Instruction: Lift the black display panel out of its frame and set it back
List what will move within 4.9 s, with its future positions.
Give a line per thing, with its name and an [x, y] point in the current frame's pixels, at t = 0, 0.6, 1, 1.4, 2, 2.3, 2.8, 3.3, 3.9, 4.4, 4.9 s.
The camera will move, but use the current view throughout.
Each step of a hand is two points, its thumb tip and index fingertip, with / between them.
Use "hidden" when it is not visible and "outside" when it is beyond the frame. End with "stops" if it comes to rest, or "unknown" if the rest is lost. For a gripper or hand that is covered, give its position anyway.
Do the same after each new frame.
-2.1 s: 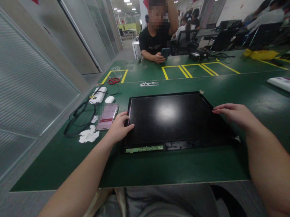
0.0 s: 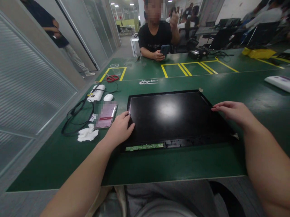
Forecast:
left hand: [134, 124]/[133, 117] [140, 124]/[142, 117] [138, 122]/[142, 118] [135, 121]/[139, 118] [132, 121]/[130, 112] [130, 120]/[130, 111] [128, 117]/[128, 106] [128, 114]/[124, 109] [132, 113]/[127, 108] [132, 111]/[130, 108] [132, 111]/[131, 107]

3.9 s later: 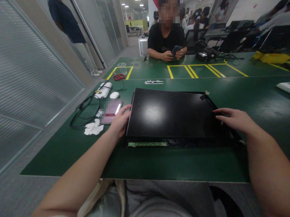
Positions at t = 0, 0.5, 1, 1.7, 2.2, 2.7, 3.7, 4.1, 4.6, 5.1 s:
black display panel: [174, 113] [174, 112] [174, 112] [174, 112] [174, 112] [176, 110] [187, 103] [216, 94] [254, 92] [253, 95]
left hand: [137, 111]/[131, 106] [137, 110]/[134, 106] [136, 109]/[136, 105] [137, 115]/[140, 100] [138, 123]/[146, 106] [137, 128]/[145, 104] [126, 110]/[137, 106] [129, 104]/[141, 107] [135, 108]/[146, 113] [140, 112]/[148, 116]
right hand: [216, 117]/[213, 114] [216, 117]/[214, 114] [216, 116]/[214, 114] [216, 117]/[213, 114] [216, 115]/[213, 111] [217, 109]/[217, 109] [253, 99]/[229, 96] [273, 98]/[251, 86] [278, 101]/[263, 88] [271, 105]/[276, 107]

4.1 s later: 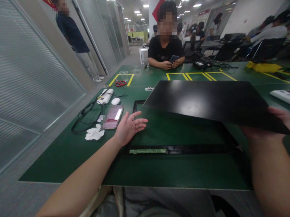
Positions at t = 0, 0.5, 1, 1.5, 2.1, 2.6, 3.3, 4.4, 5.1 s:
black display panel: [212, 101] [247, 100] [247, 103] [242, 103] [237, 103] [236, 104] hidden [180, 110] [166, 108]
left hand: [130, 110]/[142, 113] [136, 114]/[146, 119] [140, 118]/[148, 121] [156, 168]/[168, 147] [152, 153]/[162, 146] [150, 150]/[160, 144] [155, 153]/[161, 142] [128, 114]/[131, 106] [125, 112]/[128, 102]
right hand: [265, 106]/[244, 94] [269, 108]/[255, 96] [265, 112]/[270, 114] [250, 115]/[257, 114] [242, 116]/[248, 113] [242, 117]/[248, 114] unknown

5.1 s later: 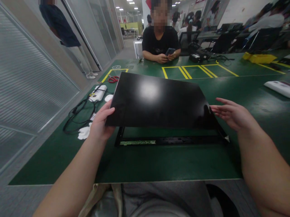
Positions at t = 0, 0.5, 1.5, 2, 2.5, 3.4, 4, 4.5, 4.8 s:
black display panel: [161, 102] [162, 108] [162, 109] [165, 110] stops
left hand: [117, 108]/[121, 98] [119, 110]/[122, 101] [121, 111]/[124, 104] [125, 113]/[126, 106] [125, 114]/[125, 108] [126, 115]/[123, 110] stops
right hand: [215, 109]/[215, 100] [214, 109]/[213, 104] [215, 109]/[212, 106] [215, 109]/[212, 107] [214, 110]/[211, 109] [212, 111]/[210, 111] stops

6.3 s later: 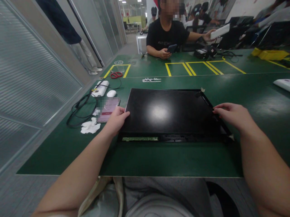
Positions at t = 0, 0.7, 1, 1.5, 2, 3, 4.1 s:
left hand: [131, 113]/[126, 111] [132, 115]/[127, 113] [132, 117]/[127, 117] [132, 117]/[128, 118] [131, 118]/[128, 119] [132, 118]/[129, 119] [135, 134]/[143, 131]

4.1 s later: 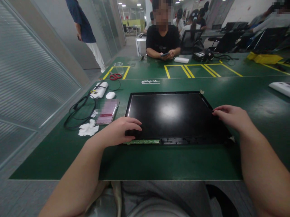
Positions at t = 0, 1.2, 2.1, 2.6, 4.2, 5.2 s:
left hand: [135, 136]/[142, 133] [130, 137]/[139, 133] [129, 136]/[136, 132] [131, 135]/[136, 132] [129, 114]/[126, 112] [132, 116]/[126, 112]

